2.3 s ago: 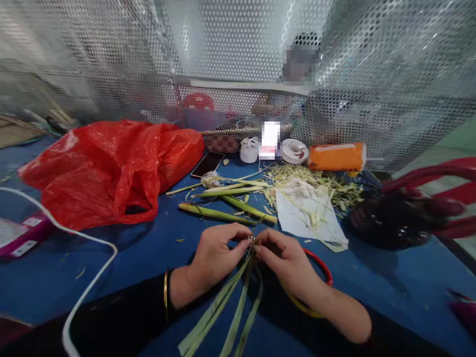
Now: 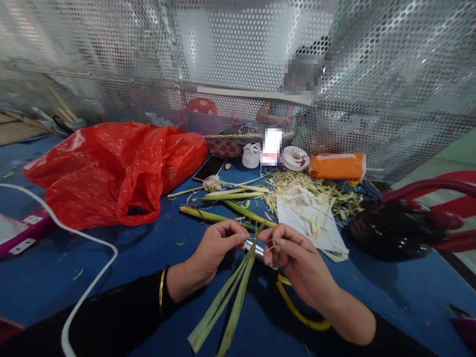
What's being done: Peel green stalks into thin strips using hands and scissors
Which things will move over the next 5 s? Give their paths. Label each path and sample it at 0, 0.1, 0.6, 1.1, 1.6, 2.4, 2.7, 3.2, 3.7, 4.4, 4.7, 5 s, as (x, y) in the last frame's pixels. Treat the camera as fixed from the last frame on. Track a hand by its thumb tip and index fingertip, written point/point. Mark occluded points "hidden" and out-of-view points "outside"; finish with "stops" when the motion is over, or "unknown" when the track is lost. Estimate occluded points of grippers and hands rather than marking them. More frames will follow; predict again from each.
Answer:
bunch of pale green stalk strips: (234, 286) (237, 283) (235, 278) (236, 278) (241, 279) (223, 282) (228, 281) (232, 288) (224, 281) (214, 288) (215, 282) (212, 279)
left hand: (250, 235)/(241, 240) (251, 237)/(240, 242) (253, 236)/(243, 244) (250, 229)/(244, 237) (240, 222)/(243, 238) (254, 240)/(249, 244) (258, 248)/(253, 236) (265, 265)/(262, 240) (256, 242)/(257, 241) (251, 238)/(245, 237) (242, 227)/(241, 227) (241, 230)/(241, 219)
right hand: (275, 239)/(277, 246) (272, 238)/(273, 247) (261, 241)/(264, 256) (267, 239)/(267, 252) (279, 232)/(279, 245) (273, 233)/(273, 236) (261, 243)/(260, 228) (259, 249)/(260, 254) (258, 245)/(260, 258) (261, 246)/(264, 261) (272, 240)/(274, 249) (307, 292)/(278, 261)

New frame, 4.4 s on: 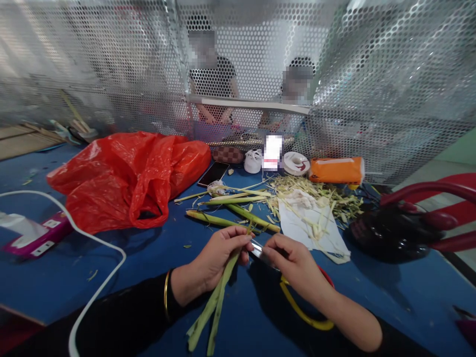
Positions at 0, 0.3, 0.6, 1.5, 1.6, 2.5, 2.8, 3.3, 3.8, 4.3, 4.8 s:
bunch of pale green stalk strips: (222, 287) (222, 281) (220, 278) (220, 274) (220, 275) (224, 279) stops
left hand: (255, 239)/(250, 239) (246, 229)/(246, 229) (245, 232)/(246, 222) (247, 225)/(250, 222) (247, 227)/(251, 222) (248, 235)/(249, 224) (249, 232)/(248, 222) (251, 237)/(251, 227) (252, 234)/(251, 224) (248, 232)/(247, 222) (252, 235)/(252, 226)
right hand: (265, 247)/(268, 261) (276, 242)/(277, 250) (311, 292)/(281, 263) (305, 294)/(277, 268) (304, 293)/(276, 272) (293, 270)/(267, 285) (297, 265)/(267, 281) (292, 269)/(265, 283) (294, 267)/(264, 283) (294, 267)/(263, 286) (289, 267)/(264, 283)

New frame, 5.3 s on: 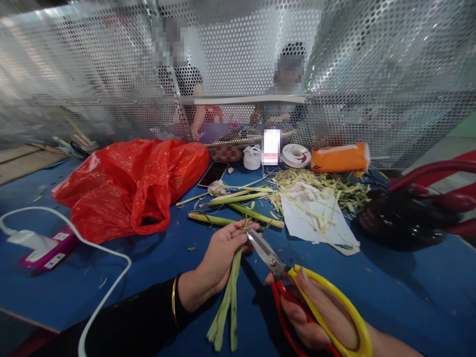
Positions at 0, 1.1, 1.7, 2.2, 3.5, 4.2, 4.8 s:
bunch of pale green stalk strips: (231, 283) (279, 223) (286, 222) (297, 219) (327, 208) (315, 208) (316, 206)
scissors with red and yellow handles: (286, 274) (297, 265) (300, 259) stops
left hand: (253, 234)/(252, 225) (321, 184)/(311, 176) (282, 178)/(281, 176) (284, 172)/(285, 181) (301, 200)/(302, 200) (298, 190)/(286, 185) (299, 186)/(288, 183)
right hand: (292, 267)/(269, 283) (319, 284)/(301, 261) (277, 209)/(281, 225) (289, 204)/(292, 222) (311, 193)/(308, 193) (313, 204)/(306, 206) (322, 212)/(314, 204)

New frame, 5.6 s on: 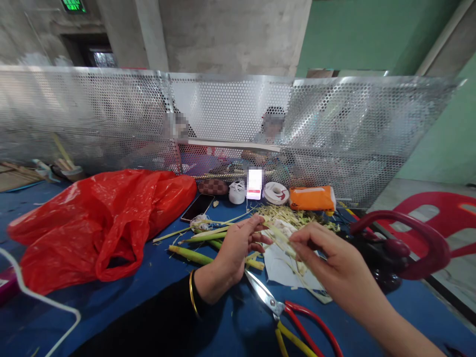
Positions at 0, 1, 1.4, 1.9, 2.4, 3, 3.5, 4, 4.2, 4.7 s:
bunch of pale green stalk strips: (290, 250) (263, 247) (261, 255) (263, 261) (264, 257) (277, 278) (277, 281) (249, 254) (248, 252) (256, 259)
left hand: (261, 215)/(265, 222) (275, 232)/(275, 230) (282, 236)/(280, 241) (283, 237)/(284, 244) (279, 238)/(278, 237) (295, 270)/(296, 271) (296, 276)/(295, 279) (273, 235)/(271, 238) (265, 231)/(266, 232) (277, 240)/(273, 243)
right hand: (295, 241)/(293, 252) (274, 244)/(281, 259) (284, 233)/(281, 243) (278, 244)/(277, 242) (288, 241)/(279, 242) (278, 243)/(275, 244) (281, 240)/(279, 226) (268, 277)/(254, 269) (262, 279)/(248, 268) (264, 281)/(250, 273)

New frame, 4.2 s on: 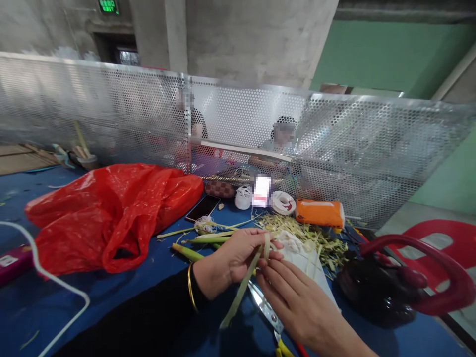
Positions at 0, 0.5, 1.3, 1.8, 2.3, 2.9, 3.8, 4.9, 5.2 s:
bunch of pale green stalk strips: (256, 260) (264, 268) (291, 250) (300, 249) (282, 263) (293, 265) (297, 275) (300, 258) (296, 256)
left hand: (274, 240)/(275, 242) (287, 251)/(282, 254) (287, 246)/(283, 247) (292, 253)/(284, 246) (280, 247)/(275, 241) (299, 270)/(293, 268) (299, 273)/(293, 260) (288, 249)/(279, 239) (287, 250)/(281, 243)
right hand: (270, 290)/(255, 277) (271, 293)/(256, 283) (287, 248)/(285, 257) (289, 245)/(290, 258) (286, 262)/(275, 257) (289, 246)/(292, 259) (292, 247)/(293, 256) (313, 256)/(306, 255) (359, 247)/(343, 232)

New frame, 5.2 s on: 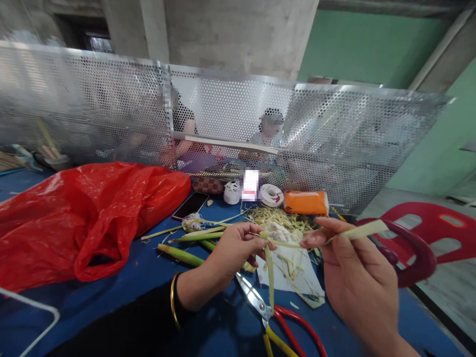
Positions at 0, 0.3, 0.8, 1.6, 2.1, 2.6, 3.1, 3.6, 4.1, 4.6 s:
bunch of pale green stalk strips: (279, 248) (273, 255) (274, 259) (276, 262) (278, 266) (277, 272) (272, 274) (267, 261) (270, 269) (268, 268)
left hand: (271, 243)/(266, 236) (274, 245)/(268, 240) (274, 243)/(269, 238) (278, 243)/(273, 247) (280, 244)/(274, 250) (284, 247)/(276, 254) (284, 249)/(275, 255) (274, 233)/(267, 242) (283, 242)/(273, 252) (280, 238)/(272, 251)
right hand: (336, 234)/(321, 221) (298, 232)/(293, 249) (286, 244)/(288, 257) (284, 238)/(282, 245) (280, 239)/(282, 252) (278, 241)/(284, 252) (282, 246)/(286, 256) (290, 243)/(291, 253) (279, 243)/(283, 254) (284, 248)/(285, 258)

